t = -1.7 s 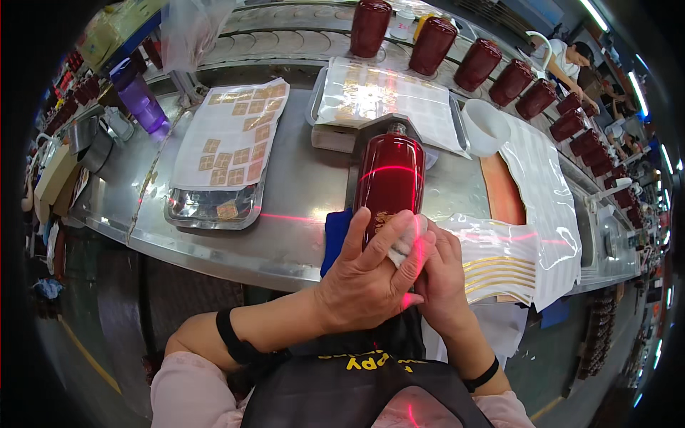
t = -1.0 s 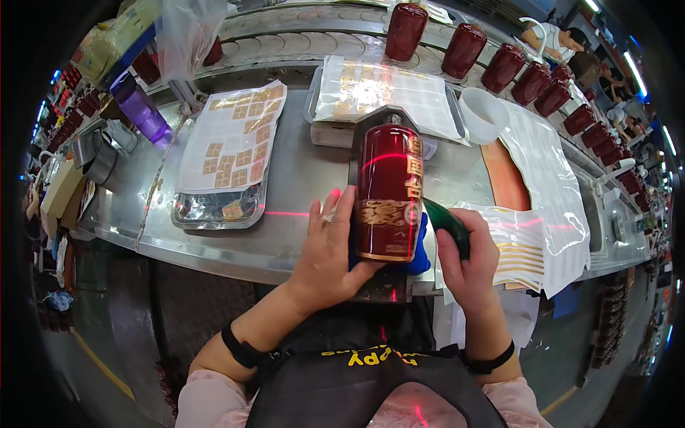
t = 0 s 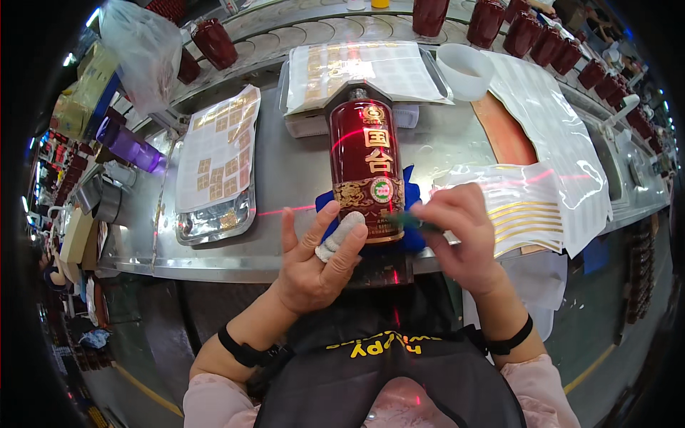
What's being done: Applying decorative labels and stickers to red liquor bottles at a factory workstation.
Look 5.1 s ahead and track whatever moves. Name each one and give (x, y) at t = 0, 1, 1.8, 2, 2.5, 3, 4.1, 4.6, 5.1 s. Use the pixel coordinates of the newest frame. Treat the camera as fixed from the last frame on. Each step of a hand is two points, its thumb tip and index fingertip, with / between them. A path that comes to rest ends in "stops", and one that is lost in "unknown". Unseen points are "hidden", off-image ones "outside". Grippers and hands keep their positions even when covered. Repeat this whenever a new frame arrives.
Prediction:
green squeegee: (412, 220) (427, 209) (429, 130) (437, 150) (391, 195) (389, 261) (470, 199) (471, 189) (449, 173)
small square gold decal: hidden hidden hidden hidden hidden hidden hidden (194, 168) (366, 153)
left hand: (349, 252)/(361, 226) (374, 263)/(369, 197) (372, 184)/(371, 123) (388, 189)/(393, 141) (364, 256)/(327, 167) (366, 239)/(324, 168) (346, 230)/(340, 183) (193, 170)/(184, 173) (346, 161)/(346, 159)
right hand: (434, 223)/(437, 202) (426, 204)/(425, 188) (424, 118)/(428, 110) (447, 134)/(444, 126) (381, 190)/(368, 168) (398, 261)/(376, 247) (474, 193)/(473, 172) (479, 180)/(477, 156) (453, 170)/(436, 141)

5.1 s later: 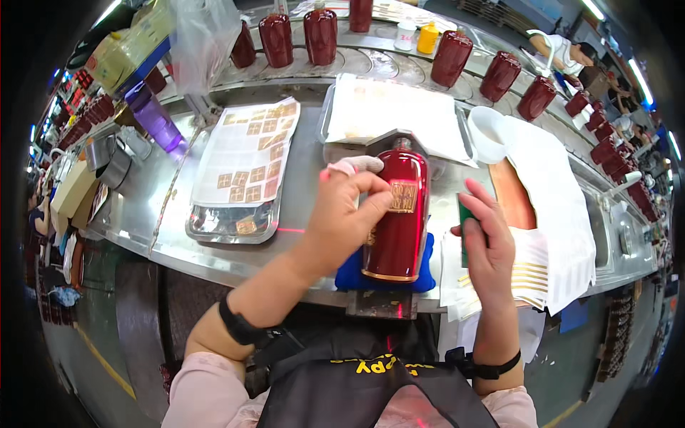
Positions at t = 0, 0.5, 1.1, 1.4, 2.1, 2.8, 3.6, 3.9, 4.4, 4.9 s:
green squeegee: (466, 227) (435, 207) (433, 199) hidden hidden (432, 197) (451, 177) (429, 160) (429, 203) (409, 204)
left hand: (384, 200)/(381, 198) (391, 199)/(375, 188) (393, 191)/(371, 178) (378, 186)/(367, 177) (394, 194)/(366, 172) (387, 190)/(367, 169) (394, 196)/(366, 171) (392, 198)/(365, 171) (392, 191)/(368, 163) (368, 187)/(368, 167)
right hand: (469, 225)/(461, 198) (413, 206)/(431, 170) (415, 197)/(428, 168) (420, 194)/(427, 166) (411, 201)/(427, 167) (415, 197)/(429, 165) (434, 184)/(450, 145) (428, 160)/(433, 141) (428, 186)/(430, 179) (399, 213)/(400, 197)

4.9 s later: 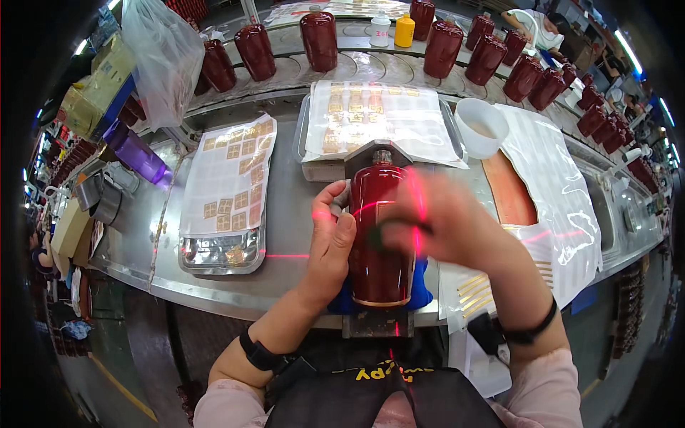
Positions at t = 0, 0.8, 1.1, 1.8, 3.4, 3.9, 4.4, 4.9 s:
red liquor bottle: (381, 238) (381, 236) (379, 241) (368, 249) (197, 409) (208, 407) (210, 405) hidden
green squeegee: (394, 230) (416, 210) (372, 212) hidden hidden hidden hidden (643, 188)
left hand: (348, 214)/(350, 186) (370, 284)/(358, 223) (342, 268)/(330, 221) (354, 203)/(355, 196) (190, 413)/(191, 418) (203, 408)/(205, 414) (209, 406)/(209, 412) (183, 336)/(170, 326)
right hand: (384, 240)/(383, 225) (425, 202)/(429, 187) (384, 213)/(390, 206) (467, 36)/(473, 32) (462, 167)/(461, 155) (488, 117)/(484, 107) (547, 92)/(538, 82) (633, 125)/(630, 117)

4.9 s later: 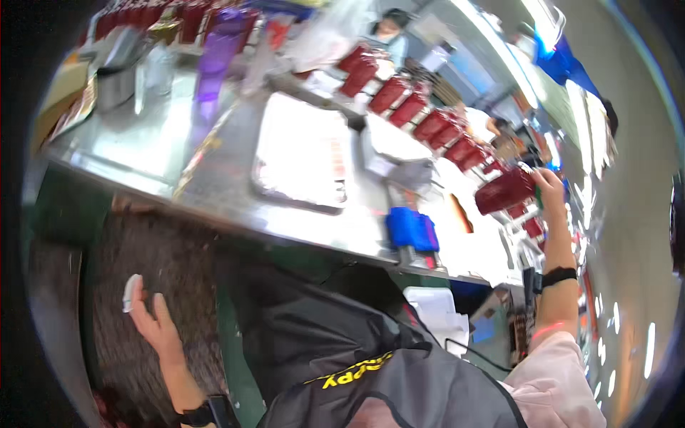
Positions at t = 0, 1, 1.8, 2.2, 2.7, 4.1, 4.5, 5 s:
red liquor bottle: (505, 190) (423, 208) (420, 206) (422, 203) (422, 201) (416, 206) (423, 201) (426, 200)
green squeegee: (538, 196) hidden hidden hidden hidden hidden (481, 174) (443, 180)
long gold character decal: hidden hidden (397, 162) (421, 180) (434, 178) hidden (462, 183) (429, 193)
left hand: (157, 296)/(139, 278) (427, 257)/(431, 191) (414, 248)/(428, 196) (415, 246)/(429, 190) (415, 247)/(425, 191) (414, 252)/(412, 189) (425, 246)/(415, 188) (425, 251)/(418, 187)
right hand: (535, 173)/(534, 171) (435, 174)/(417, 178) (416, 172)/(404, 166) (435, 183)/(437, 181) (445, 174)/(445, 174) (450, 165)/(452, 167) (474, 173)/(476, 173) (435, 177)/(437, 178)

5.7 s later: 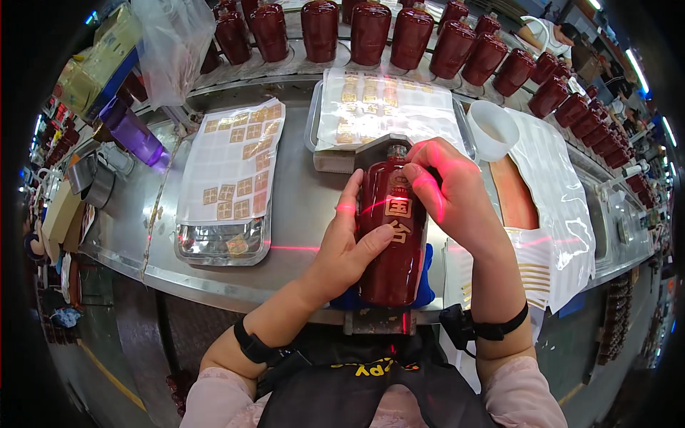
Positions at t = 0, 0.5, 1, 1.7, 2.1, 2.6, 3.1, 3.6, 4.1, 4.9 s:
long gold character decal: (398, 209) (397, 207) (389, 210) (386, 209) (384, 209) (383, 209) (383, 209) (383, 210) (394, 209) (402, 208)
left hand: (390, 230)/(361, 175) (373, 220)/(358, 177) (366, 228)/(357, 178) (363, 226)/(354, 176) (357, 224)/(355, 176) unknown
right hand: (412, 170)/(418, 170) (429, 171)/(421, 165) (416, 204)/(414, 169) (412, 218)/(422, 172) stops

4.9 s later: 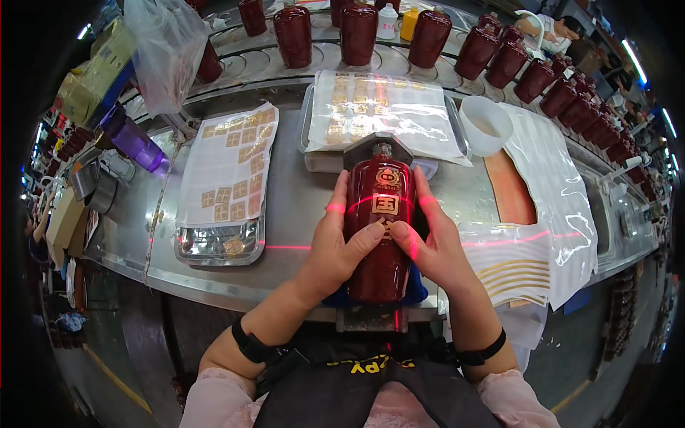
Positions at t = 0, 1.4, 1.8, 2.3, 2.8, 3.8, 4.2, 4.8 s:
left hand: (381, 224)/(348, 174) (385, 216)/(347, 167) (389, 219)/(347, 170) (388, 221)/(344, 171) (381, 212)/(347, 169) (378, 213)/(348, 168) (376, 216)/(349, 169) (370, 212)/(344, 168)
right hand: (390, 225)/(418, 169) (388, 197)/(404, 159) (385, 202)/(405, 160) (386, 202)/(406, 158) (393, 194)/(405, 160) (399, 221)/(413, 172) stops

